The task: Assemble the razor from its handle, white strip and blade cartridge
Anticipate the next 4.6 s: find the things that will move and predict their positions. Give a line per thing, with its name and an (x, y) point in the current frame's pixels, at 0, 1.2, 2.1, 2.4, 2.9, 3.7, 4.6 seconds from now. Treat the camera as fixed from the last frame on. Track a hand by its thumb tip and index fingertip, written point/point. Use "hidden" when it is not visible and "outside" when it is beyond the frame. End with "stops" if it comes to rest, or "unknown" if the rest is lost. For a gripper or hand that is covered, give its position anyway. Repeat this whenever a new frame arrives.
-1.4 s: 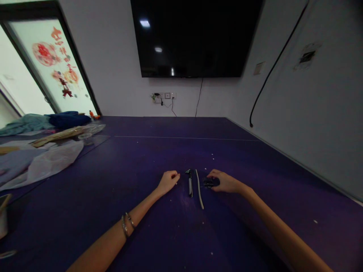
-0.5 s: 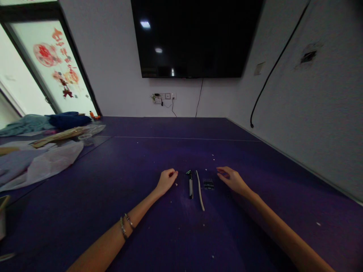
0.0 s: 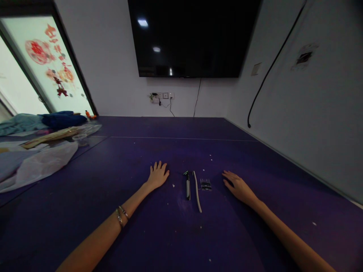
black and grey razor handle: (188, 187) (189, 188) (172, 176) (170, 178) (170, 178) (182, 166) (190, 173)
small black blade cartridge: (186, 173) hidden (178, 167) (176, 169) (176, 170) hidden hidden
left hand: (168, 171)/(166, 164) (194, 180)/(187, 181) (175, 165)/(180, 173) (174, 167)/(175, 174) (174, 168)/(174, 174) (187, 163)/(186, 161) (195, 171)/(191, 169)
right hand: (224, 181)/(221, 174) (225, 181)/(220, 174) (224, 181)/(221, 174) (224, 181)/(221, 174) (225, 181)/(221, 174) (224, 181)/(221, 174) (195, 191)/(200, 195)

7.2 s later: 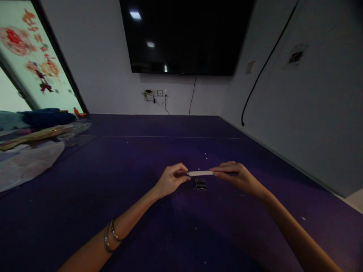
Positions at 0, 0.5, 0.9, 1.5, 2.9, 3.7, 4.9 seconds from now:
black and grey razor handle: (185, 175) (187, 175) (186, 176) (184, 175) (185, 175) (181, 169) (181, 169)
long white strip: (211, 173) (213, 170) (211, 173) (210, 173) (214, 173) (207, 163) (201, 187)
left hand: (191, 178)/(188, 176) (191, 179)/(189, 177) (191, 179)/(189, 177) (192, 180)/(189, 178) (191, 179)/(188, 177) (187, 168)/(189, 169) (184, 169)/(186, 172)
right hand: (216, 174)/(209, 170) (217, 172)/(210, 168) (215, 174)/(208, 172) (215, 174)/(208, 170) (218, 173)/(211, 170) (209, 167)/(207, 167) (203, 192)/(200, 178)

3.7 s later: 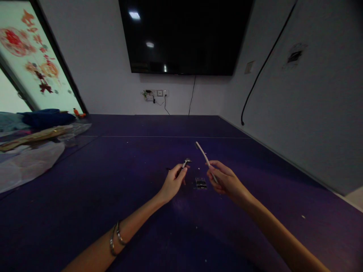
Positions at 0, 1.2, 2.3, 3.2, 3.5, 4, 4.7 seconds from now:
long white strip: (208, 162) (201, 186) (202, 186) (199, 192) (199, 185) (195, 192) (200, 184)
right hand: (209, 167)/(207, 166) (203, 191)/(200, 177) (204, 192)/(201, 179) (201, 197)/(199, 182) (200, 191)/(199, 177) (196, 200)/(195, 184) (201, 193)/(200, 179)

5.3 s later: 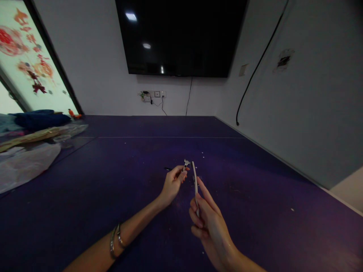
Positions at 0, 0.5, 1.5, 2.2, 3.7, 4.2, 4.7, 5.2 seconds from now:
black and grey razor handle: (183, 170) (182, 167) (185, 171) (186, 180) (186, 174) stops
long white strip: (196, 188) (194, 194) (212, 168) (211, 170) (213, 168) (213, 170) (213, 169) (209, 174)
left hand: (188, 171)/(189, 170) (185, 168)/(187, 169) (188, 171)/(191, 173) (190, 173)/(194, 177) (188, 172)/(191, 178) (186, 172)/(191, 171) (187, 173)/(192, 172) (189, 175)/(193, 175)
right hand: (197, 193)/(197, 180) (195, 200)/(194, 185) (210, 164)/(218, 178) (210, 165)/(218, 178) (212, 165)/(218, 173) (211, 167)/(221, 174) (212, 166)/(220, 174) (209, 169)/(216, 177)

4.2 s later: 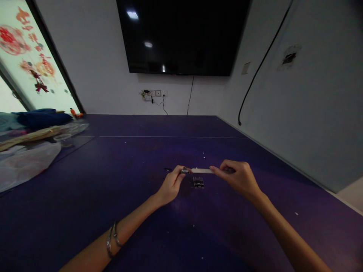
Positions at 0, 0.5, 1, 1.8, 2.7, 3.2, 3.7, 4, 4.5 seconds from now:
black and grey razor handle: (183, 174) (184, 174) (185, 176) (185, 177) (184, 182) (184, 179) (183, 179) (183, 181) (184, 177)
long white strip: (213, 172) (214, 170) (209, 175) (209, 176) (192, 182) (188, 191) (192, 185) (190, 189) (193, 183)
left hand: (185, 173)/(191, 172) (186, 174)/(192, 173) (188, 177)/(193, 176) (189, 179)/(195, 178) (188, 173)/(189, 176) (186, 172)/(188, 173) (187, 172)/(189, 175) stops
right hand: (212, 168)/(222, 176) (212, 168)/(221, 175) (209, 171)/(217, 179) (208, 171)/(216, 178) (193, 188)/(189, 196) (191, 194)/(185, 202) (193, 192)/(186, 200) stops

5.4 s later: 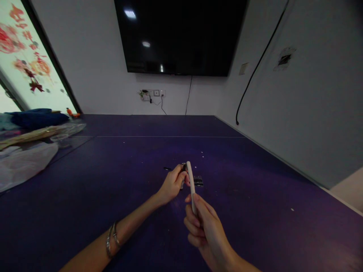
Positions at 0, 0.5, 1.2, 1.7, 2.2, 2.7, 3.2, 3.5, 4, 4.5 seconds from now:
black and grey razor handle: (183, 177) (184, 178) (182, 169) (181, 169) (182, 178) (184, 184) stops
long white strip: (192, 187) (192, 187) (206, 168) (209, 173) (212, 166) (198, 168) stops
left hand: (186, 172)/(189, 175) (188, 172)/(189, 176) (184, 169)/(189, 168) (184, 169)/(190, 167) (185, 168)/(186, 170) (186, 177)/(189, 180) stops
right hand: (194, 193)/(187, 202) (195, 193)/(187, 202) (208, 169)/(205, 176) (208, 173)/(208, 180) (213, 166)/(211, 168) (197, 168)/(197, 170) (196, 169)/(195, 171) (195, 169)/(195, 171) (199, 169)/(198, 171) (199, 170)/(197, 172)

